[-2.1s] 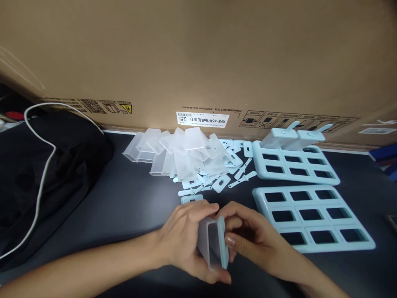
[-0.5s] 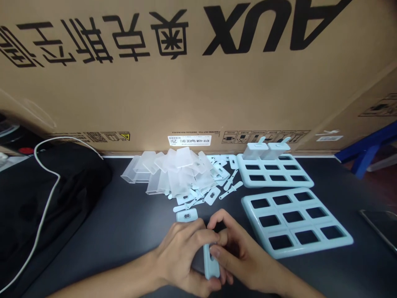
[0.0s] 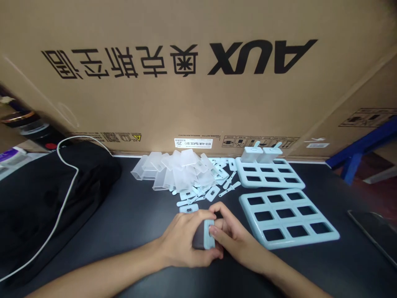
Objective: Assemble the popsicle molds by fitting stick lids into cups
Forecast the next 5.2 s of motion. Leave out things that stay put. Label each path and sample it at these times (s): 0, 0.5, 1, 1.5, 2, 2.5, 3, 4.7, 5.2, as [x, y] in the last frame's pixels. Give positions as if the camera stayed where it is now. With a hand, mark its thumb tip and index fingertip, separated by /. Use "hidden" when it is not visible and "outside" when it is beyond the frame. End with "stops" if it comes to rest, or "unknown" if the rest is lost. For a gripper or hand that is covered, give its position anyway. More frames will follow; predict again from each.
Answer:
translucent popsicle cup: [198, 236] [199, 239] [201, 257] [198, 255] [203, 268] [206, 240] [209, 234] [289, 162] [289, 162]
light blue slotted lid: [209, 234] [210, 238] [214, 260] [211, 257] [216, 272] [217, 239] [219, 233] [295, 154] [294, 155]
light blue popsicle stick: [230, 190] [230, 190] [227, 197] [223, 211] [237, 200] [227, 236] [226, 232] [299, 148] [300, 149]
left hand: [219, 252]/[216, 219] [216, 259]/[218, 227] [216, 294]/[225, 247] [214, 292]/[224, 245] outside/[228, 257] [224, 258]/[219, 224] [221, 249]/[216, 212] [218, 250]/[224, 248] [217, 250]/[224, 249]
right hand: [210, 225]/[209, 218] [217, 217]/[210, 214] [236, 201]/[232, 201] [235, 209]/[230, 213] [251, 210]/[245, 211] [245, 249]/[237, 255] [229, 235]/[230, 225] [302, 152]/[298, 147] [294, 151]/[300, 154]

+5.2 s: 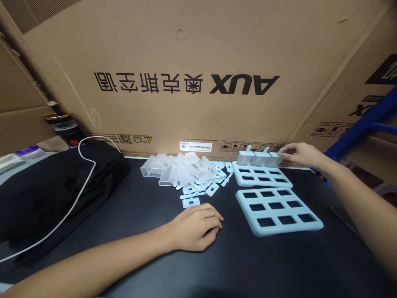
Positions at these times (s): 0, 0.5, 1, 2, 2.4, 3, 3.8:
translucent popsicle cup: hidden hidden hidden hidden hidden [232, 267] [218, 216]
light blue slotted lid: [212, 190] [212, 190] [212, 190] [218, 199] [221, 207] [256, 194] [229, 195]
light blue slotted lid: [191, 203] [195, 201] [199, 199] [202, 209] stops
left hand: [216, 230]/[222, 231] [207, 218]/[207, 217] [207, 218]/[205, 219] [211, 167]/[212, 163] [216, 154]/[213, 155] [218, 264]/[217, 268] [239, 238]/[221, 195]
right hand: [278, 154]/[283, 156] [282, 148]/[284, 151] [230, 189]/[221, 184] [226, 203]/[221, 198] [225, 203]/[229, 204] [257, 201]/[259, 209] [234, 198]/[239, 211]

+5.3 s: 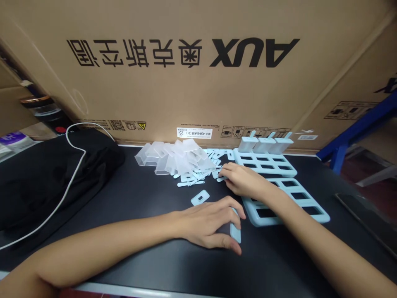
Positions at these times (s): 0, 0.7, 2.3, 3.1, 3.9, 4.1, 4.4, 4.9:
translucent popsicle cup: [226, 227] [214, 214] hidden [251, 151] stops
light blue slotted lid: [235, 226] [224, 212] hidden [256, 142] [254, 142] [254, 143] [254, 146] [254, 146]
light blue popsicle stick: [221, 179] [247, 178] hidden [262, 136] [258, 138] [258, 138] [257, 141] [257, 141]
left hand: [242, 256]/[238, 230] [230, 227]/[223, 208] [228, 213]/[227, 209] [229, 231]/[233, 231] [229, 230]/[233, 232] [228, 229]/[232, 230] [227, 223]/[229, 223] [201, 204]/[205, 201]
right hand: [229, 178]/[226, 180] [254, 176]/[253, 176] unknown

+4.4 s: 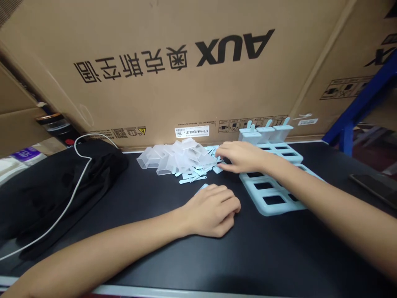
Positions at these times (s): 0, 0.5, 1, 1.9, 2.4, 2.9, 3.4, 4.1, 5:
translucent popsicle cup: [208, 159] [209, 157] [212, 194] [206, 207] [193, 195] [197, 203] [195, 203] [199, 207] [195, 198]
light blue slotted lid: hidden [220, 171] [220, 171] [228, 177] [206, 196] [205, 202] [205, 203] [208, 203] [203, 194]
left hand: [232, 213]/[234, 214] [204, 197]/[208, 195] [213, 203]/[209, 179] [216, 227]/[219, 198] [210, 213]/[202, 179] [214, 229]/[211, 186] [215, 228]/[213, 185] [212, 216]/[214, 194] [211, 206]/[213, 194]
right hand: [222, 161]/[223, 158] [220, 156]/[221, 158] [234, 189]/[232, 189] [231, 180]/[228, 179] [204, 200]/[212, 205] [202, 200]/[210, 222] [203, 198]/[212, 219] [217, 191]/[221, 197] [234, 169]/[233, 162]

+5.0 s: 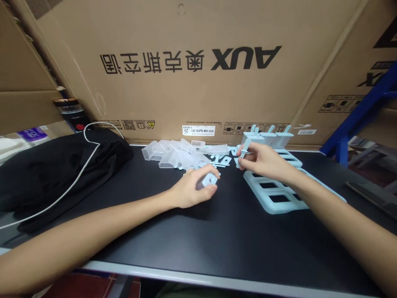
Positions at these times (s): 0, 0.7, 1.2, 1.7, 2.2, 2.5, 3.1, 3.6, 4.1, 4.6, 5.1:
translucent popsicle cup: [202, 183] [204, 194] [234, 172] [255, 156] [270, 145] stops
light blue slotted lid: [210, 180] [212, 187] [242, 163] [261, 148] [274, 137] stops
light blue popsicle stick: [244, 150] [219, 181] [249, 157] [267, 142] [280, 132] stops
left hand: [217, 191]/[219, 182] [214, 210]/[209, 201] [229, 221]/[238, 180] [231, 224]/[240, 210] [233, 223]/[239, 213] [231, 221]/[238, 214] [225, 221]/[232, 224] [221, 214]/[226, 217] [216, 196]/[217, 197] [211, 189]/[213, 188] [211, 190]/[214, 189]
right hand: [239, 162]/[239, 156] [213, 196]/[204, 180] unknown

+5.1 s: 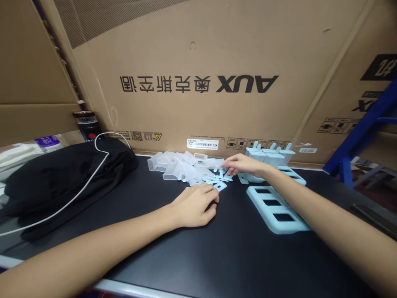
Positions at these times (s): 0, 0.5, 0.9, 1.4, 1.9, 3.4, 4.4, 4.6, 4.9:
translucent popsicle cup: [215, 164] [232, 165] [213, 203] [217, 216] [216, 214] [210, 223] [209, 209] [209, 211] [206, 208]
light blue slotted lid: [219, 187] [219, 187] [225, 192] [231, 197] [236, 196] [218, 223] [213, 205] [213, 205] [211, 203]
light blue popsicle stick: hidden hidden hidden hidden hidden [228, 178] [248, 175] [245, 183] [232, 193]
left hand: [214, 205]/[217, 204] [223, 204]/[219, 175] [225, 203]/[224, 190] [217, 222]/[225, 214] [222, 219]/[223, 208] [220, 230]/[225, 216] [221, 206]/[225, 209] [225, 227]/[224, 205] [216, 218]/[224, 206]
right hand: [223, 165]/[222, 169] [236, 163]/[245, 164] [232, 185]/[222, 172] [235, 203]/[228, 198] [237, 198]/[232, 198] [237, 184]/[231, 182] [238, 184]/[236, 181] [232, 195]/[231, 190] [221, 204]/[220, 201]

